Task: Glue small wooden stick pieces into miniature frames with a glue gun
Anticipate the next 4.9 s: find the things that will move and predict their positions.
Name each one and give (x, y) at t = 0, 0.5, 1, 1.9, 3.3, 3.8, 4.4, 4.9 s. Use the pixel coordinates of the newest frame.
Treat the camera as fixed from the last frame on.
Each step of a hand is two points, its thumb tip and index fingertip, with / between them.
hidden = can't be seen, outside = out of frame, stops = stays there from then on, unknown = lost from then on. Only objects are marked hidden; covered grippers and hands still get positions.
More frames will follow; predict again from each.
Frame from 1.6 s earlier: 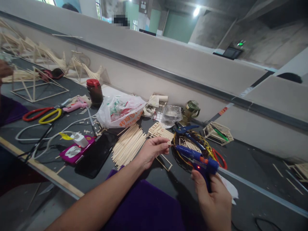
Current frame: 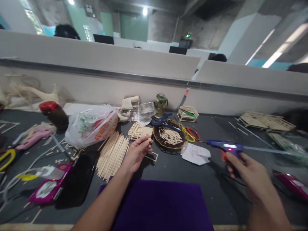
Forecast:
blue hot glue gun: (228, 150) (207, 158) (217, 150) (208, 159) stops
small wooden stick piece: (151, 137) (153, 140) (152, 138) (149, 139) (154, 142) (147, 138) (145, 137) (144, 129)
left hand: (150, 142)/(150, 137) (152, 143)/(151, 138) (152, 143)/(151, 138) (147, 141)/(148, 137) (153, 145)/(155, 141) (144, 139)/(146, 138) (142, 137)/(145, 137) (145, 133)/(145, 131)
right hand: (225, 152)/(224, 159) (211, 156)/(211, 152) (226, 149)/(220, 149) (151, 146)/(154, 131) (157, 142)/(155, 144) (161, 140)/(159, 137) (155, 144)/(159, 131) (175, 135)/(171, 137)

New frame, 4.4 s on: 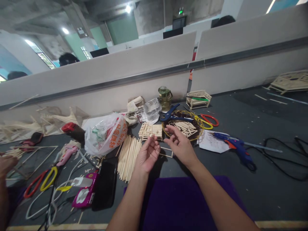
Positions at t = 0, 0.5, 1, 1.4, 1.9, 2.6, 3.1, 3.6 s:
small wooden stick piece: (154, 136) (151, 128) (154, 125) (153, 125) (147, 128) hidden hidden hidden
left hand: (151, 137)/(153, 136) (152, 132)/(152, 130) (156, 127)/(156, 126) (154, 127)/(155, 126) (150, 132)/(151, 130) (166, 158)/(167, 164) (136, 138)/(126, 129) (141, 104)/(125, 98)
right hand: (165, 141)/(166, 127) (184, 128)/(180, 130) (188, 126)/(183, 130) (189, 126)/(183, 129) (219, 118)/(195, 112) (198, 160)/(183, 154) (224, 84)/(220, 84) (185, 104)/(181, 102)

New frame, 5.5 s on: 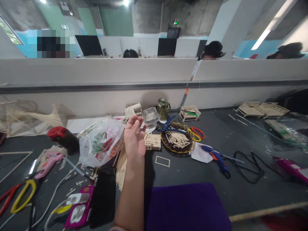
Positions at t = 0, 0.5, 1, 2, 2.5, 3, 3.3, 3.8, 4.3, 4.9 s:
small wooden stick piece: hidden (146, 131) (140, 137) (157, 139) (156, 138) (156, 139) (156, 138) (159, 143) hidden hidden
left hand: (138, 121)/(135, 117) (150, 134)/(141, 128) (141, 139)/(136, 135) (161, 143)/(158, 138) (159, 142)/(158, 138) (158, 141)/(157, 138) (158, 141)/(158, 138) (162, 144)/(159, 140) (181, 156)/(182, 151) (186, 162)/(189, 159)

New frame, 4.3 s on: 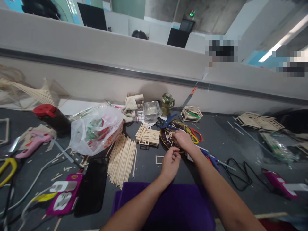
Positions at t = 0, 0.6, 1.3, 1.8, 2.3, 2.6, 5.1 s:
blue hot glue gun: (212, 159) (212, 159) (212, 159) (212, 158) (212, 157) (212, 156) (193, 150)
small wooden stick piece: hidden hidden (179, 150) (177, 149) (172, 144) stops
left hand: (179, 156)/(180, 151) (183, 163)/(186, 160) (181, 152)/(180, 151) (178, 151)/(177, 148) (174, 146)/(171, 143) (173, 145)/(170, 141) (170, 144)/(168, 141)
right hand: (174, 137)/(175, 139) (176, 138)/(175, 140) (179, 153)/(178, 155) (217, 159)/(217, 163) unknown

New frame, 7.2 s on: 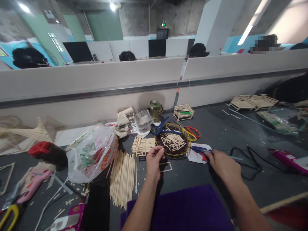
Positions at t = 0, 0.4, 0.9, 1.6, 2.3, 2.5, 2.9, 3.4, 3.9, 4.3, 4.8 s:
right hand: (205, 153)/(209, 159) (173, 146)/(172, 147) (167, 142)/(166, 144) (165, 142)/(165, 144) (162, 148)/(164, 150) (162, 148)/(164, 151) (165, 149)/(164, 148) (166, 148)/(164, 151) (166, 148)/(165, 150) (167, 148)/(164, 149) (170, 147)/(168, 147)

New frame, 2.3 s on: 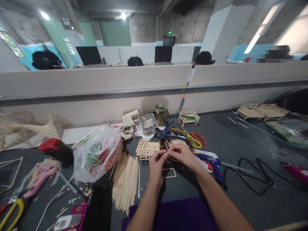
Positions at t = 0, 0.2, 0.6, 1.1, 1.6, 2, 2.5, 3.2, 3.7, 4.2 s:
blue hot glue gun: (213, 162) (213, 162) (213, 162) (213, 162) (213, 162) (213, 162) (213, 162) (206, 159) (214, 165) hidden
small wooden stick piece: (166, 152) (166, 152) (166, 152) (168, 153) (167, 152) (169, 153) (168, 152) (166, 151) (167, 153) (163, 160)
short wooden stick: (167, 147) (167, 147) (167, 148) (168, 150) (168, 150) (170, 152) (169, 151) (167, 149) (168, 150) (163, 156)
left hand: (167, 154)/(166, 152) (167, 154)/(166, 152) (167, 154)/(166, 151) (169, 155)/(168, 153) (167, 154)/(168, 151) (169, 155)/(169, 152) (168, 154)/(167, 151) (166, 153)/(164, 150) (168, 156)/(166, 152) (164, 161)/(162, 156)
right hand: (168, 152)/(169, 155) (168, 152)/(169, 155) (171, 153)/(169, 152) (171, 153)/(169, 155) (172, 152)/(170, 155) (172, 153)/(169, 154) (176, 152)/(173, 151) (209, 157)/(211, 161) (215, 167)/(215, 172) unknown

